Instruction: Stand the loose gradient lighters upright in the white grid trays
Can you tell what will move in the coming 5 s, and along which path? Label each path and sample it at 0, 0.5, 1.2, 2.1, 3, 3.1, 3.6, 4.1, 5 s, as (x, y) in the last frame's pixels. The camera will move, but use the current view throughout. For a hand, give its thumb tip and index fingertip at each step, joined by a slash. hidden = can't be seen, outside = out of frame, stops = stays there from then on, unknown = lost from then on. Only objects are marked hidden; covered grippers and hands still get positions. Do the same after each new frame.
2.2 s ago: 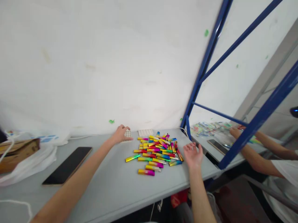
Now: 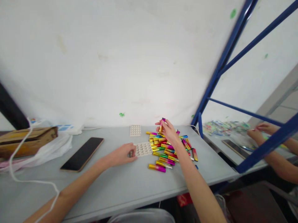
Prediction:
purple-gold gradient lighter: (162, 125) (150, 133) (144, 135) (137, 139) (133, 141) stops
red-gold gradient lighter: hidden hidden hidden hidden hidden hidden (166, 139) (165, 132) (145, 134)
left hand: (136, 157)/(132, 157) (134, 159)/(132, 146) (135, 159)/(132, 147) (134, 154)/(134, 144) (134, 158)/(132, 148) stops
right hand: (162, 121)/(161, 122) (145, 128)/(146, 137) (140, 133)/(141, 137) (134, 139)/(137, 141) (134, 143)/(137, 142) (145, 137)/(145, 137) (161, 142)/(161, 139) (160, 130)/(162, 135) (144, 135)/(145, 129)

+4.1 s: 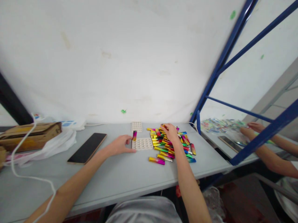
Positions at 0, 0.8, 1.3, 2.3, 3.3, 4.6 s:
red-gold gradient lighter: (165, 128) (147, 130) (148, 136) (140, 139) (135, 138) (135, 138)
right hand: (160, 126)/(162, 131) (147, 130)/(146, 125) (142, 129)/(140, 133) (138, 135)/(139, 135) (134, 137)/(135, 135) (150, 131)/(147, 130)

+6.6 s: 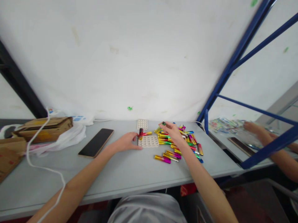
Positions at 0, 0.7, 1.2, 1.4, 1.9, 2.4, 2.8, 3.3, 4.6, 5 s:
green-gold gradient lighter: (161, 126) (154, 131) (151, 131) (147, 136) (141, 139) (140, 137) stops
silver-gold gradient lighter: hidden hidden hidden hidden hidden hidden (181, 132) (181, 128) (152, 131) (152, 133)
right hand: (160, 126)/(159, 127) (149, 128)/(152, 135) (147, 129)/(149, 135) (144, 132)/(146, 137) (140, 138)/(143, 139) (169, 128)/(168, 129) (184, 134)/(182, 133) (180, 129)/(180, 128) (148, 129)/(151, 136) (147, 132)/(153, 139)

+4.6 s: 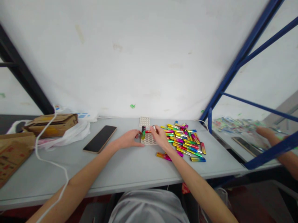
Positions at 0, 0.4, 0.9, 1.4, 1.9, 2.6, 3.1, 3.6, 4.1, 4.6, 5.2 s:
silver-gold gradient lighter: (155, 129) (154, 131) (154, 129) (145, 137) (141, 138) stops
blue-gold gradient lighter: (176, 123) (176, 123) (176, 123) (176, 123) (176, 123) (173, 119) (171, 116) (157, 125) (154, 132) (149, 136) (144, 138)
right hand: (150, 127)/(154, 134) (149, 129)/(155, 137) (150, 128)/(152, 134) (144, 134)/(147, 139) (142, 137)/(144, 137) (175, 120)/(176, 118) (170, 112)/(169, 114) (152, 122)/(154, 130) (148, 130)/(152, 137) (146, 132)/(149, 138) (143, 138)/(145, 138)

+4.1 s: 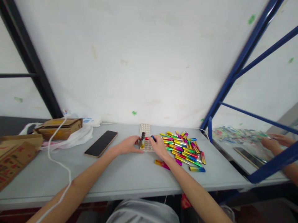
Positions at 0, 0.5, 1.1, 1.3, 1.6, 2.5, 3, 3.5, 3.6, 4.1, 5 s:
blue-gold gradient lighter: (154, 139) (148, 143) (144, 144) (144, 144) (142, 145) stops
silver-gold gradient lighter: hidden hidden hidden hidden hidden (176, 126) (154, 129) (155, 137) (154, 135) (150, 136) (146, 137)
right hand: (148, 136)/(151, 143) (146, 139)/(149, 145) (143, 145)/(145, 145) (141, 146)/(145, 146) (153, 135)/(155, 140) (176, 123)/(176, 125) (155, 123)/(154, 133) (153, 131)/(154, 140) (154, 129)/(151, 138) (148, 135)/(149, 133) (166, 139)/(166, 141)

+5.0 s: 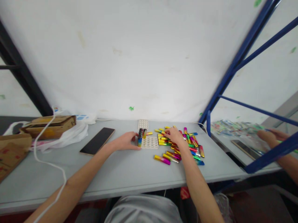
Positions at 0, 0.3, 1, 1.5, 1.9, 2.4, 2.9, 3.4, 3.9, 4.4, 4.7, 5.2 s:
red-gold gradient lighter: (149, 134) (149, 134) (149, 134) (149, 134) (149, 134) (148, 134) (148, 134) (147, 134) (152, 129) (152, 124) (155, 128) (157, 132)
purple-gold gradient lighter: (166, 132) (163, 125) (158, 129) (155, 133) (155, 133) (148, 137) (145, 137) stops
right hand: (164, 134)/(165, 136) (161, 126)/(160, 125) (155, 124)/(154, 130) (154, 124)/(156, 136) (150, 127)/(149, 128) (147, 131)/(148, 131) (144, 135)/(145, 133) (152, 133)/(149, 131) (153, 130)/(153, 129) (152, 129)/(153, 124) (152, 128)/(153, 125) (157, 121)/(157, 133)

